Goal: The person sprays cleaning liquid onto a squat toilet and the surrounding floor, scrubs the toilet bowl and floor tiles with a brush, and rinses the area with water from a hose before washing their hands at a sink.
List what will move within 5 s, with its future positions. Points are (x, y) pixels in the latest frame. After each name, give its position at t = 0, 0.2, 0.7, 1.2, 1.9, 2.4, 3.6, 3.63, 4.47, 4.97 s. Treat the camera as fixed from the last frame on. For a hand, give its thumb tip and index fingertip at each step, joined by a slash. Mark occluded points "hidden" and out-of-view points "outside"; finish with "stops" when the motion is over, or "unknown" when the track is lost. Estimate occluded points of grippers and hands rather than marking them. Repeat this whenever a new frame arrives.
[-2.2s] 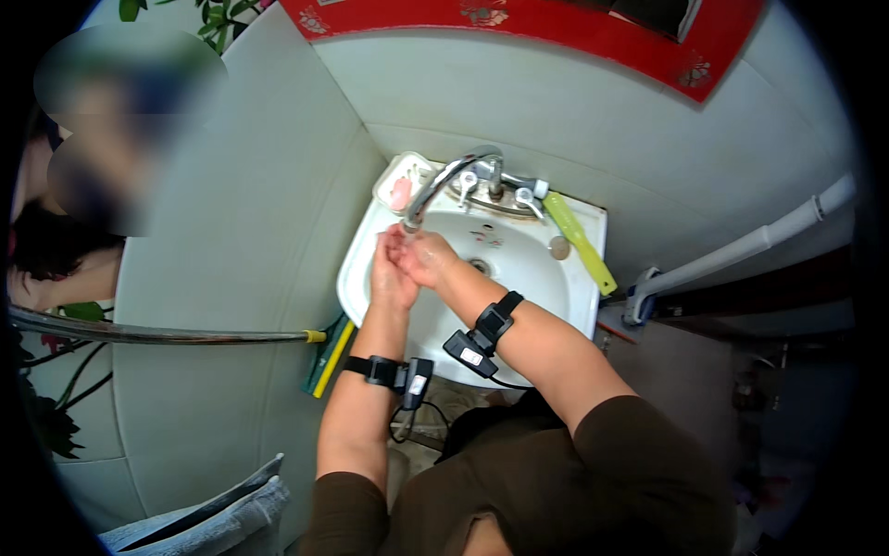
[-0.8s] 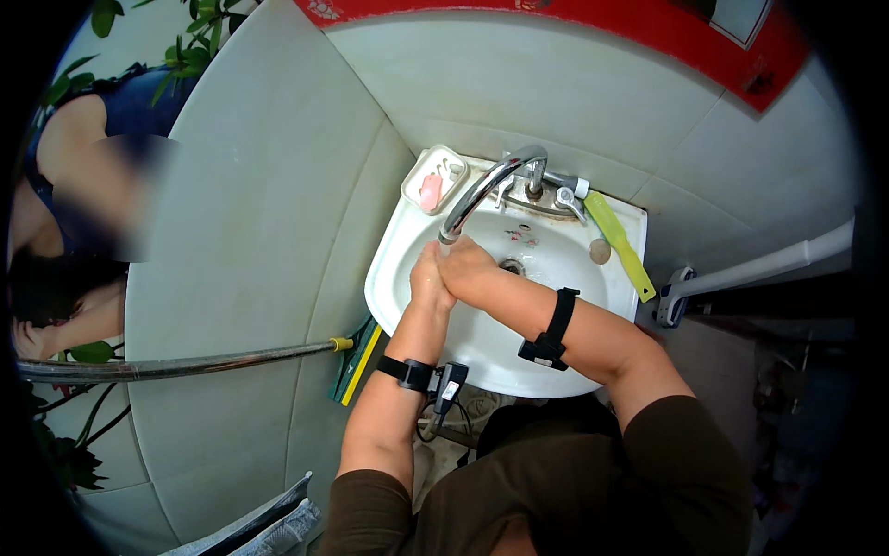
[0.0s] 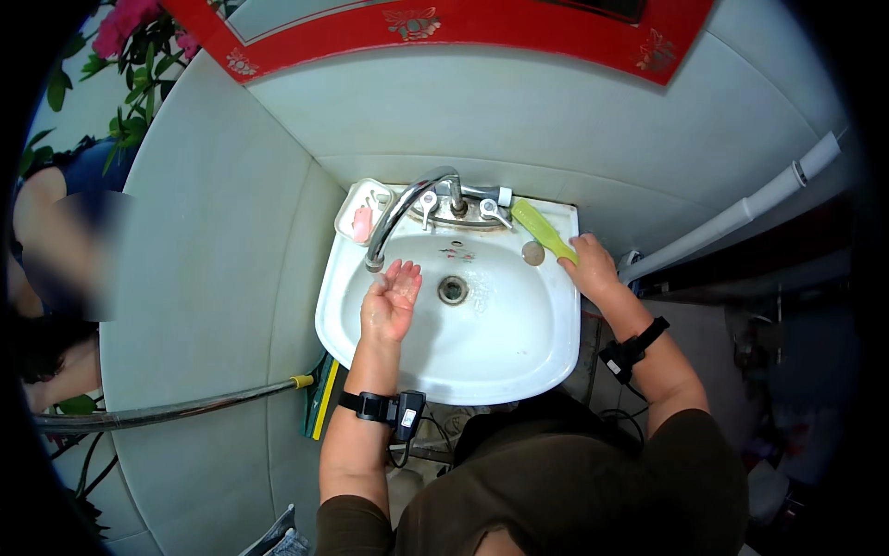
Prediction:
round metal drain strainer: (533, 253) (533, 253) (533, 253) (465, 288) (450, 290) (451, 287) (587, 307) (587, 307) hidden hidden
left hand: (385, 273)/(401, 263) (380, 272)/(397, 260) (361, 275)/(379, 269) (368, 326)/(386, 317) (370, 358)/(388, 345) (383, 362)/(397, 350) (518, 352)/(522, 340) (542, 347)/(545, 336) (756, 315)/(744, 320) (796, 335)/(787, 345)
right hand: (569, 254)/(571, 239) (575, 256)/(576, 242) (557, 254)/(555, 235) (482, 287)/(476, 284) (461, 289)/(458, 285) (475, 302)/(466, 291) (723, 315)/(714, 304) (725, 324)/(717, 315) (670, 387)/(677, 385) (751, 413)/(747, 420)

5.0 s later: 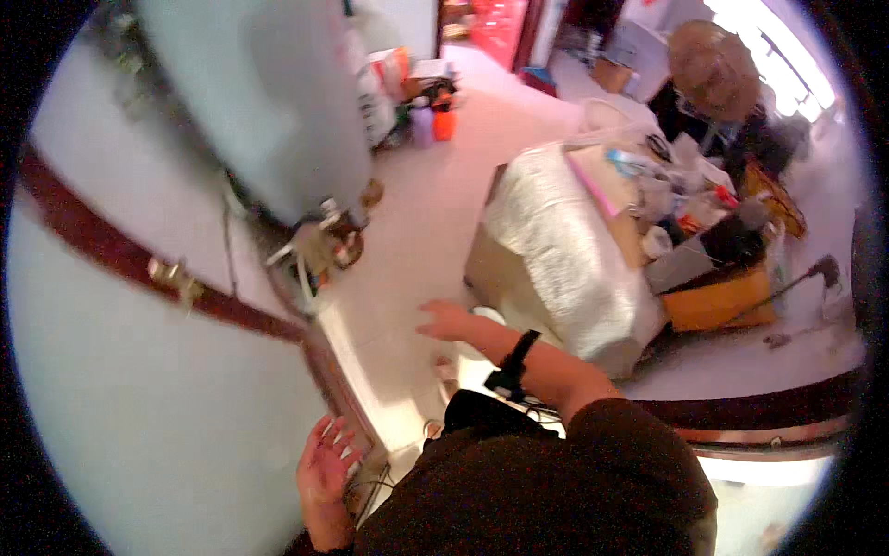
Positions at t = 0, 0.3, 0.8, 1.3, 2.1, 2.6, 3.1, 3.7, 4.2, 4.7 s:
left hand: (316, 432)/(332, 419) (291, 322)/(309, 311) (327, 166)/(343, 170) (417, 85)/(425, 94) (457, 37)/(463, 42) (500, 29)/(503, 35) (521, 20)/(525, 26) (574, 26)/(574, 33) (599, 33)/(599, 37) (644, 48)/(644, 52)
right hand: (421, 329)/(426, 306) (388, 172)/(361, 180) unknown

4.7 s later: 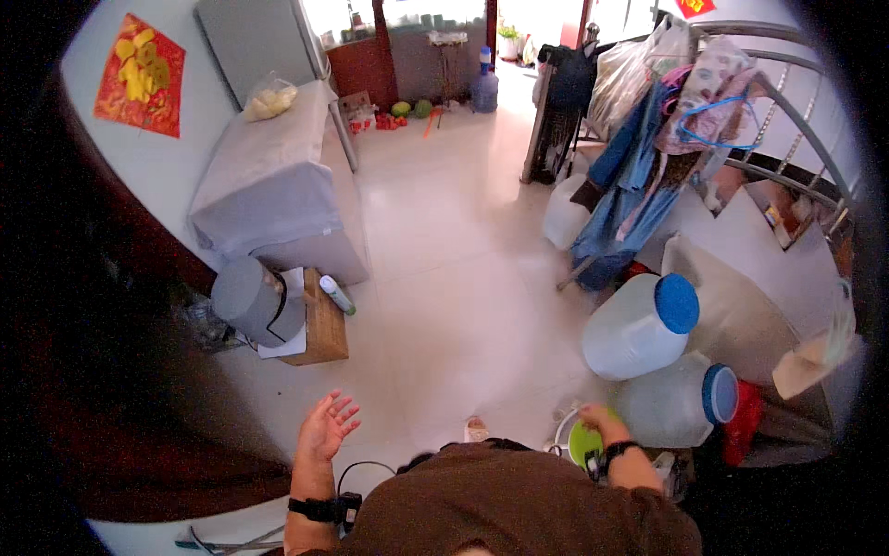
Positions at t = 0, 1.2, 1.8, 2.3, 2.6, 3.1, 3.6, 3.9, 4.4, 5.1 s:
left hand: (327, 399)/(337, 396) (375, 99)/(379, 104) (437, 50)/(440, 54) (459, 42)/(461, 46) (476, 37)/(477, 42) (492, 36)/(492, 41) (501, 35)/(501, 40) (496, 34)/(495, 38) (496, 31)/(486, 33) (489, 35)/(490, 39)
right hand: (576, 413)/(577, 415) (503, 131)/(503, 138) (506, 87)/(506, 93) (526, 71)/(525, 75) (554, 82)/(553, 87) (566, 93)/(565, 97) (571, 91)/(570, 95) (566, 73)/(566, 77) (552, 55)/(552, 58) (505, 30)/(503, 33)

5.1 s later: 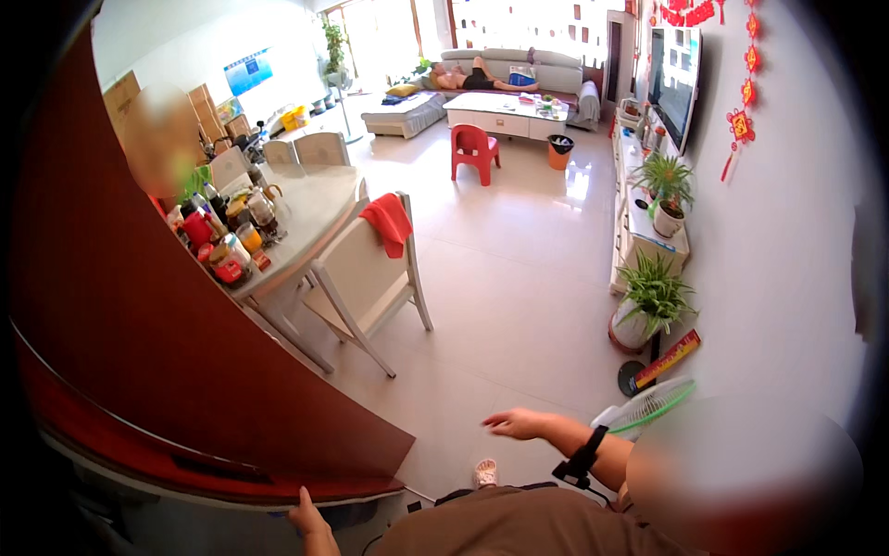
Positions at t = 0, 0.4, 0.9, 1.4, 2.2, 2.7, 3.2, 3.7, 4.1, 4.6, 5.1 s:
left hand: (298, 487)/(299, 494) (305, 504)/(304, 508) (345, 551)/(339, 554) (364, 495)/(359, 500) (369, 427)/(366, 434) (372, 415)/(370, 423) (373, 414)/(373, 421) (381, 399)/(382, 406) (407, 393)/(413, 399) (385, 308)/(385, 319) (441, 241)/(440, 253)
right hand: (494, 433)/(487, 428) (475, 405)/(470, 404) (533, 356)/(530, 358) (512, 329)/(509, 333) (497, 277)/(496, 283) (499, 277)/(497, 282) (498, 280)/(497, 286) (512, 270)/(510, 275) (541, 253)/(540, 259) (536, 225)/(535, 233) (560, 207)/(560, 213)

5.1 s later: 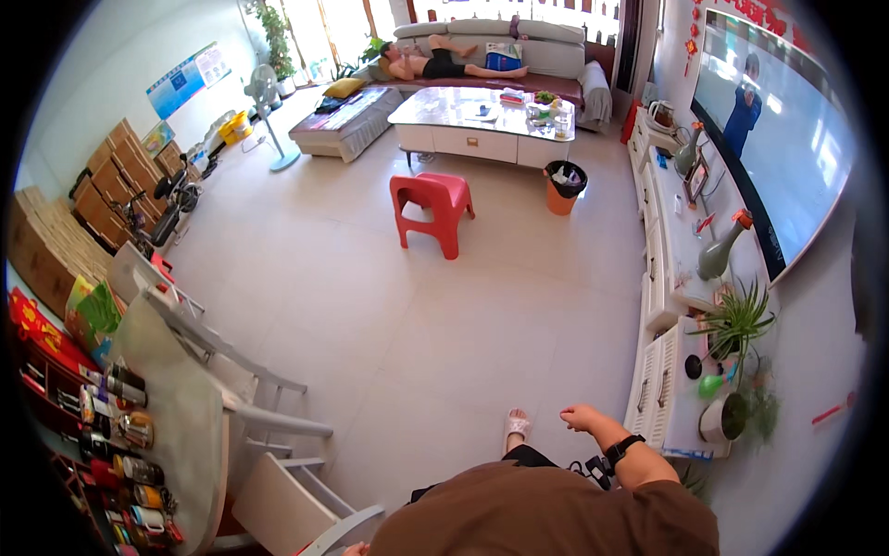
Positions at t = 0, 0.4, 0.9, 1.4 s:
left hand: (355, 535)/(359, 533) (387, 462)/(387, 463) (395, 308)/(397, 312) (444, 207)/(443, 214)
right hand: (562, 415)/(560, 416) (584, 343)/(583, 347) (558, 288)/(558, 295) (558, 245)/(556, 259)

